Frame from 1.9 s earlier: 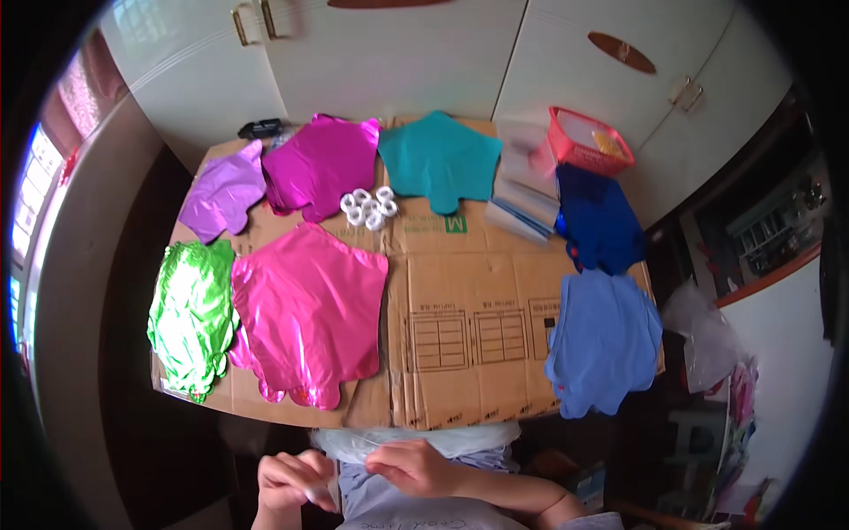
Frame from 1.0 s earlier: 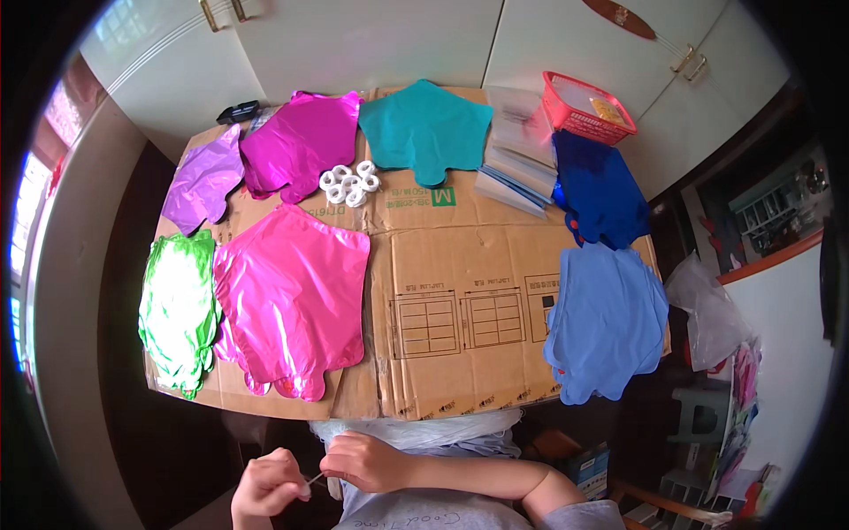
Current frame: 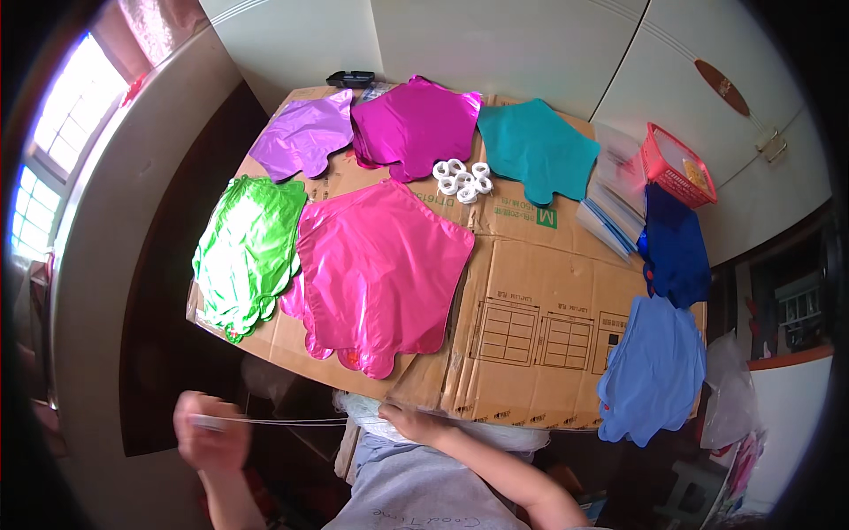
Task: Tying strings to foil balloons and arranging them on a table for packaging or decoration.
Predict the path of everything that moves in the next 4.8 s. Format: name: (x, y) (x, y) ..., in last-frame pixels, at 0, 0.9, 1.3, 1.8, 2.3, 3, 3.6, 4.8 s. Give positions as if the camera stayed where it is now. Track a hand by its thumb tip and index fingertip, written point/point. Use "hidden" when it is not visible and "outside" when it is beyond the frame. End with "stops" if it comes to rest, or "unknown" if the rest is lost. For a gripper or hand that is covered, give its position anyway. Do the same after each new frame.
white ribbon string: (212, 423) (176, 300) (444, 409) (458, 415) (451, 396) (442, 443) (434, 403) (426, 447)
left hand: (185, 414)/(195, 425) (184, 302)/(177, 296) (410, 410)/(418, 401) (437, 416)/(437, 407) (441, 403)/(456, 392) (432, 439)/(446, 438) (424, 421)/(436, 416) (416, 445)/(430, 442)
right hand: (387, 418)/(385, 414) (697, 445)/(690, 440) (607, 510)/(624, 463) (483, 424)/(482, 414) (461, 427)/(465, 422) (451, 424)/(448, 423) (443, 440)/(443, 440) (448, 435)/(445, 428)

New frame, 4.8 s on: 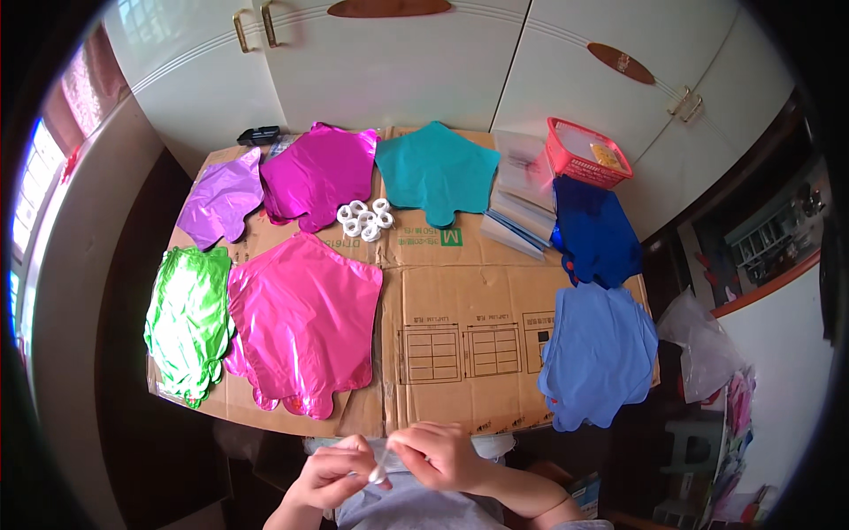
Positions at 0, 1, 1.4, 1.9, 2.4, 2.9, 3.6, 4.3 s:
white ribbon string: (377, 473) (376, 431) (388, 442) (396, 451) (401, 451) (391, 426) (358, 244) (356, 239)
left hand: (368, 473)/(378, 467) (373, 442)/(385, 431) (383, 456)/(390, 446) (391, 467)/(393, 462) (389, 456)/(393, 457) (385, 440)/(371, 423) (345, 423)/(338, 418) (350, 468)/(351, 459)
right hand: (394, 458)/(389, 452) (406, 451)/(400, 439) (403, 441)/(384, 427) (413, 456)/(399, 447) (405, 459)/(396, 443) (404, 423)/(402, 417) (356, 237)/(358, 234) (378, 300)/(364, 279)

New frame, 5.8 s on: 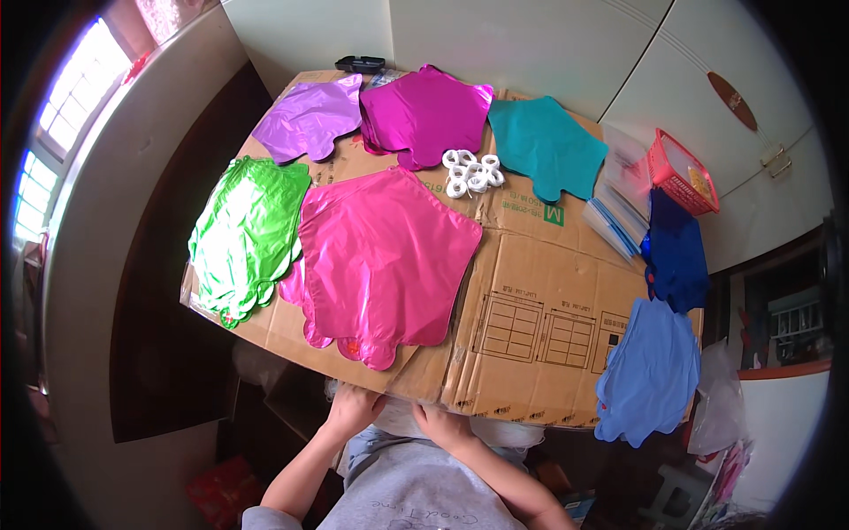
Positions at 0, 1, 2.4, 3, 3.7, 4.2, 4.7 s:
white ribbon string: hidden hidden hidden (388, 449) (421, 415) (375, 431) (417, 398)
left hand: (384, 397)/(388, 379) (388, 394)/(389, 379) (360, 395)/(362, 381) (330, 407)/(333, 400) (194, 350)/(207, 361) (353, 444)/(356, 427) (375, 376)/(396, 386)
right hand: (415, 403)/(418, 391) (414, 404)/(420, 393) (405, 412)/(406, 404) (460, 489)/(462, 490) (623, 486)/(622, 487) (477, 474)/(479, 398) (445, 379)/(422, 396)

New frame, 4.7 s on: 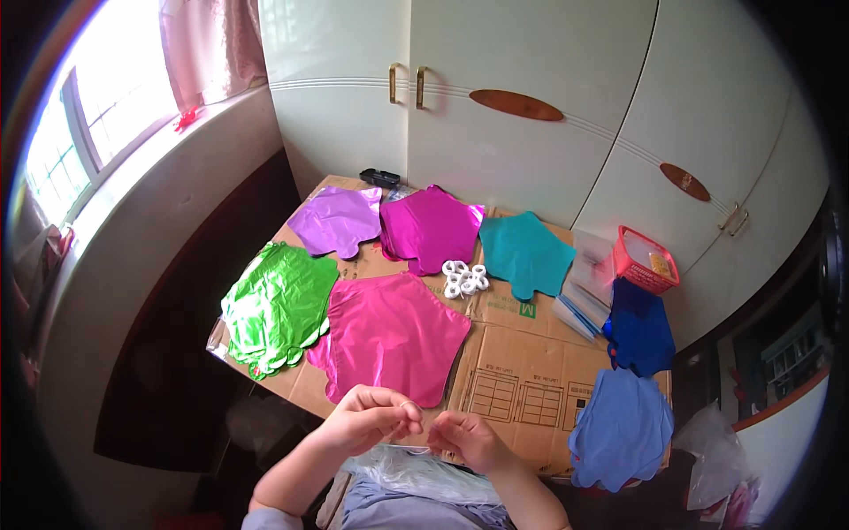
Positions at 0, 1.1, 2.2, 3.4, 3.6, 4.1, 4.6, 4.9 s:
white ribbon string: (424, 431) (302, 461) (315, 277) (536, 341) (535, 353) (493, 252) (494, 266) (491, 261)
left hand: (398, 407)/(412, 416) (264, 448)/(274, 466) (99, 283)/(112, 285) (517, 289)/(515, 285) (531, 309)/(529, 301) (486, 246)/(503, 240) (478, 272)/(489, 265) (479, 274)/(494, 266)
right hand: (445, 420)/(426, 436) (359, 466)/(354, 461) (614, 302)/(574, 311) (706, 390)/(725, 345) (526, 330)/(532, 286) (510, 271)/(506, 269) (513, 280)/(512, 273) (505, 287)/(504, 280)

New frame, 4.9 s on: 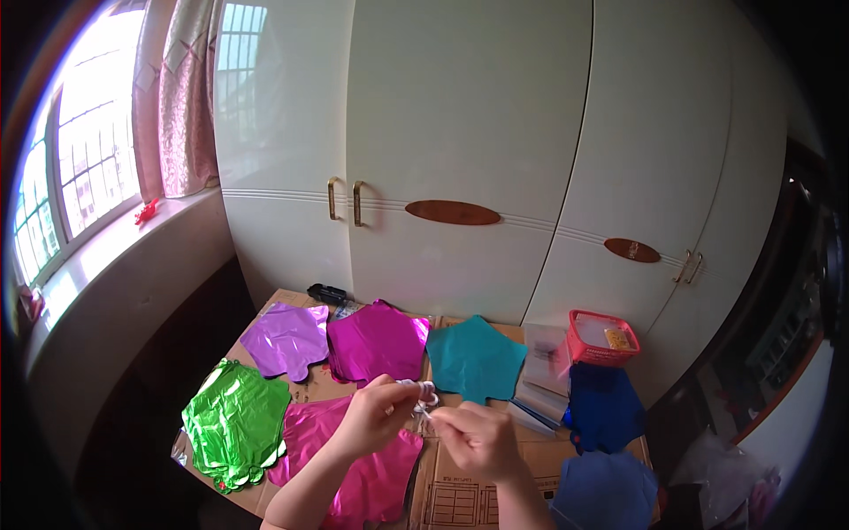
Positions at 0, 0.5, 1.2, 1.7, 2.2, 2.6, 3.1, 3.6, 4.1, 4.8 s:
white ribbon string: (423, 392) (418, 390) (442, 404) (441, 425) (431, 406) (431, 436) (429, 419) (430, 416) (424, 405) (421, 409)
left hand: (413, 404)/(428, 394) (412, 403)/(431, 381) (428, 428)/(445, 408) (432, 429)/(447, 433) (415, 412)/(430, 406) (420, 443)/(440, 440) (412, 425)/(430, 416) (411, 416)/(426, 410) (414, 420)/(424, 411) (410, 421)/(422, 417)
right hand: (438, 418)/(436, 411) (430, 426)/(429, 417) (459, 409)/(456, 406) (466, 405)/(463, 401) (438, 427)/(438, 416) (445, 415)/(442, 410) (444, 416)/(437, 407) (443, 421)/(438, 417) (433, 422)/(429, 415) (430, 410)/(424, 408)

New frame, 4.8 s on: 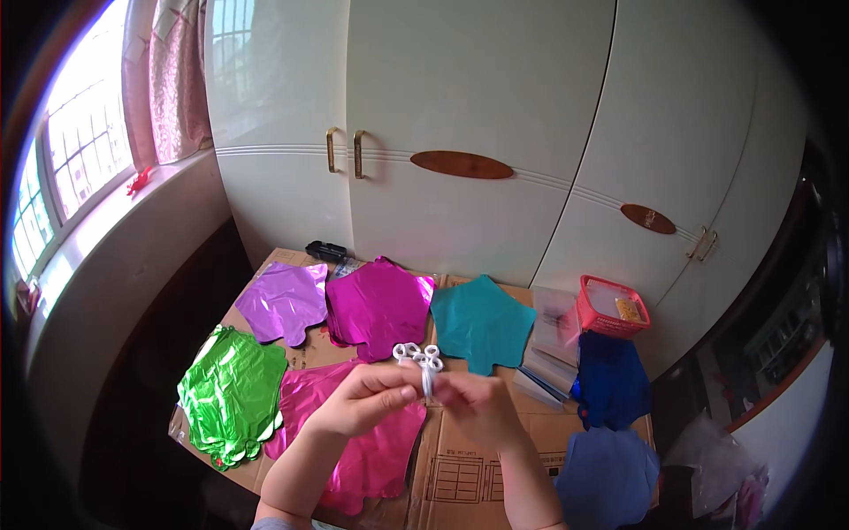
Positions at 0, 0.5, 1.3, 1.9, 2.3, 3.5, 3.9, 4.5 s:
white ribbon string: (427, 382) (428, 384) (428, 365) (435, 375) (428, 360) (420, 371) (393, 369) (368, 385)
left hand: (416, 396)/(429, 392) (416, 393)/(438, 384) (421, 377)/(439, 367) (432, 387)/(443, 385) (421, 370)/(439, 362) (404, 359)/(399, 348) (312, 322)/(314, 320) outside
right hand: (437, 382)/(431, 379) (436, 388)/(435, 384) (436, 372)/(432, 363) (443, 371)/(443, 370) (439, 372)/(431, 365) (432, 367)/(429, 360) (396, 360)/(396, 359) outside

